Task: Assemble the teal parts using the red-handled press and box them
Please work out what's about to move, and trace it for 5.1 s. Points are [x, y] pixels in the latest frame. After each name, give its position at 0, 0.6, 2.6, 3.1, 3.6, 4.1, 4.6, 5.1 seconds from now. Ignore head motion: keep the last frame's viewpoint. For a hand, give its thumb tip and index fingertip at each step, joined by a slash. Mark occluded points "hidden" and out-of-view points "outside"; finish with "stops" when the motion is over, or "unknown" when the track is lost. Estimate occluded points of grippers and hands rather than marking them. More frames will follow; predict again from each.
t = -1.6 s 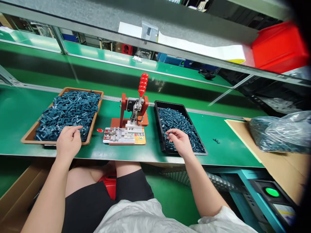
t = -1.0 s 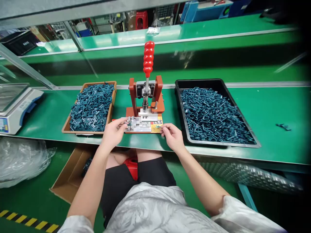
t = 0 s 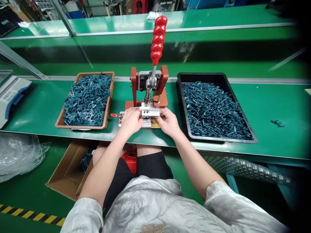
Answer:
teal plastic clip: hidden hidden hidden hidden hidden [138, 145] [80, 159] hidden
left hand: [141, 116]/[143, 115] [143, 121]/[144, 117] [177, 97]/[184, 93] [134, 86]/[128, 71] [112, 106]/[125, 105] [130, 148]/[129, 139] [82, 156]/[82, 154] [101, 115]/[102, 113]
right hand: [155, 116]/[155, 115] [148, 117]/[145, 115] unknown

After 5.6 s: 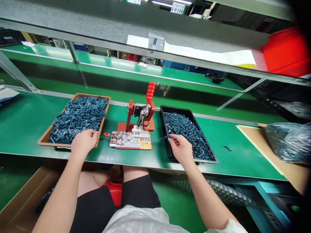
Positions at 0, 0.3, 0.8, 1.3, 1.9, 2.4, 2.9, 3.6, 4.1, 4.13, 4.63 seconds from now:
teal plastic clip: [95, 133] [95, 132] [83, 132] [91, 135] [130, 135] hidden hidden hidden hidden hidden hidden
teal plastic pin: hidden [177, 136] [154, 147] [146, 144] [149, 140] [147, 139] hidden hidden hidden hidden hidden
left hand: [96, 133]/[96, 136] [97, 133]/[95, 136] [85, 133]/[83, 131] [96, 134]/[93, 131] [131, 136]/[131, 137] [133, 137]/[133, 137] [135, 142]/[135, 138] [109, 120]/[112, 116] [133, 129]/[129, 119] [132, 129]/[129, 120] [148, 88]/[147, 76]
right hand: [171, 138]/[169, 136] [177, 138]/[175, 136] [155, 145]/[154, 146] [149, 145]/[144, 144] [150, 142]/[149, 138] [146, 139]/[145, 137] [137, 137]/[135, 134] [139, 139]/[135, 136] [141, 139]/[137, 136] stops

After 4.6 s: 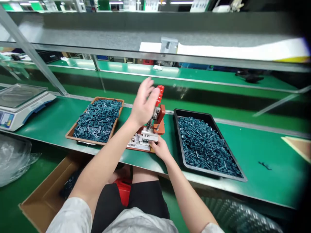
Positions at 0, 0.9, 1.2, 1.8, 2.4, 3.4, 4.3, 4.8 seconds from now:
teal plastic clip: hidden hidden hidden hidden hidden [104, 135] [139, 136] [142, 137]
left hand: [154, 91]/[155, 80] [144, 114]/[141, 101] [132, 132]/[133, 132] [124, 136]/[119, 131] [120, 165]/[123, 165] [106, 135]/[107, 135] [138, 137]/[139, 137] [141, 139]/[142, 139]
right hand: [150, 141]/[148, 139] [150, 141]/[146, 138] [147, 141]/[143, 138] [152, 140]/[147, 138] [152, 151]/[150, 150] [162, 142]/[160, 145] [160, 144]/[159, 143] [160, 144]/[158, 143]

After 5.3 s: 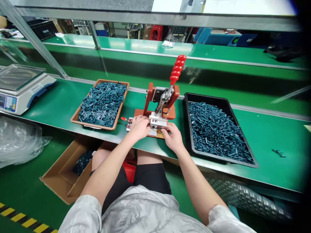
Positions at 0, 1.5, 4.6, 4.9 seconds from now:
left hand: [149, 126]/[149, 125] [119, 100]/[128, 99] [97, 155]/[104, 153] [79, 148]/[78, 141]
right hand: [162, 128]/[159, 128] [155, 126]/[151, 124] unknown

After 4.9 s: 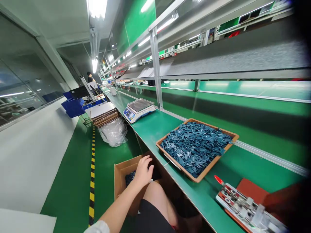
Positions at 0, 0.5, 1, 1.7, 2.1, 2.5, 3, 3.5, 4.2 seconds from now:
teal plastic clip: hidden hidden [187, 151] [245, 194] [275, 211] [277, 221] hidden hidden hidden
left hand: [151, 166]/[153, 159] [197, 160]/[197, 156] [194, 153]/[194, 153] [247, 196]/[238, 188] [272, 210]/[274, 215] [274, 222]/[277, 231] outside outside [271, 183]/[270, 171]

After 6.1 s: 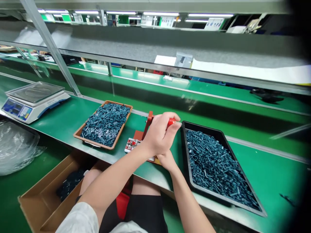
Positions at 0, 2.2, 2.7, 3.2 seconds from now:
red ribbed press lever: [171, 122] [173, 107] stops
left hand: [179, 121]/[179, 121] [82, 169]/[84, 168] [102, 133]/[101, 129] [102, 128]/[102, 128]

